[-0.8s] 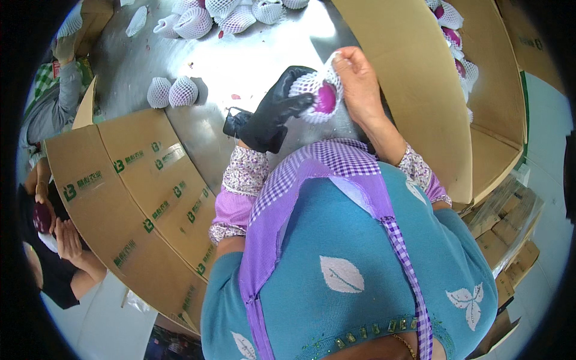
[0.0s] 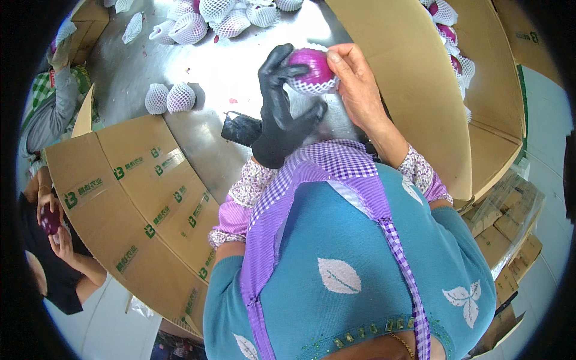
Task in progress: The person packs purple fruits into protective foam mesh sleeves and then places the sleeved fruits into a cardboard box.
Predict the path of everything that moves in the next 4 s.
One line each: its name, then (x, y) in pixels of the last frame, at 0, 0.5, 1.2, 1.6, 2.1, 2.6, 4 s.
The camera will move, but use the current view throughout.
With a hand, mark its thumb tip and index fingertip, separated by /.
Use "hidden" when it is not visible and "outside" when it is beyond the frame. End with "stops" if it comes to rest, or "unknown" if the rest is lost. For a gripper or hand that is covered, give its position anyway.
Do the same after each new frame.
purple onion-like fruit: (311, 68) (295, 77) (263, 75) (272, 69) (295, 64) (331, 54) (310, 73)
white foam mesh sleeve: (313, 83) (309, 71) (314, 75) (317, 70) (305, 67) (299, 80) (305, 92)
left hand: (324, 99)/(303, 60) (319, 87)/(280, 55) (229, 76)/(280, 56) (238, 71)/(286, 53) (294, 70)/(275, 48) (268, 70)/(271, 60) (316, 73)/(304, 49)
right hand: (330, 53)/(325, 57) (306, 69)/(320, 59) (343, 50)/(327, 51) (342, 42)/(323, 41) (296, 86)/(301, 40) (354, 44)/(322, 38) (323, 48)/(301, 60)

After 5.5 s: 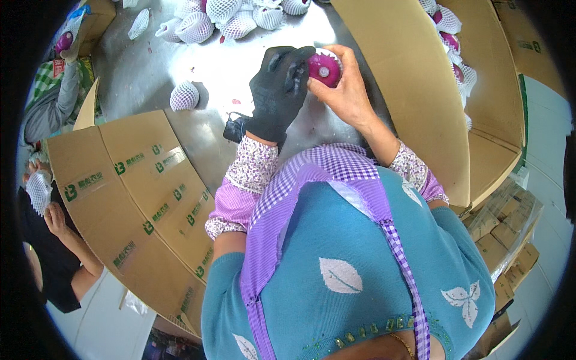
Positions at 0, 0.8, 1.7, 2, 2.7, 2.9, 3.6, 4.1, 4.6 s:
purple onion-like fruit: (322, 69) (470, 95) hidden hidden hidden hidden hidden hidden hidden
white foam mesh sleeve: (324, 58) (459, 77) hidden hidden hidden hidden hidden hidden hidden
purple onion-like fruit: hidden outside outside (295, 36) (302, 76) (283, 76) (331, 61) (320, 71) (323, 82)
white foam mesh sleeve: hidden outside outside (284, 34) (324, 73) (324, 72) (309, 81) (295, 75) (298, 85)
left hand: (303, 68)/(309, 52) (326, 94)/(323, 62) (270, 1)/outside (250, 45)/(273, 32) (275, 63)/(297, 53) (253, 64)/(291, 54) (280, 77)/(284, 59) (285, 85)/(283, 66) (323, 104)/(308, 58)
right hand: (305, 84)/(326, 51) (444, 103)/(479, 72) (449, 107)/(455, 80) (339, 66)/(330, 54) (341, 55)/(334, 60) (342, 54)/(333, 53) (358, 46)/(321, 47) (327, 78)/(316, 57) (322, 94)/(315, 64)

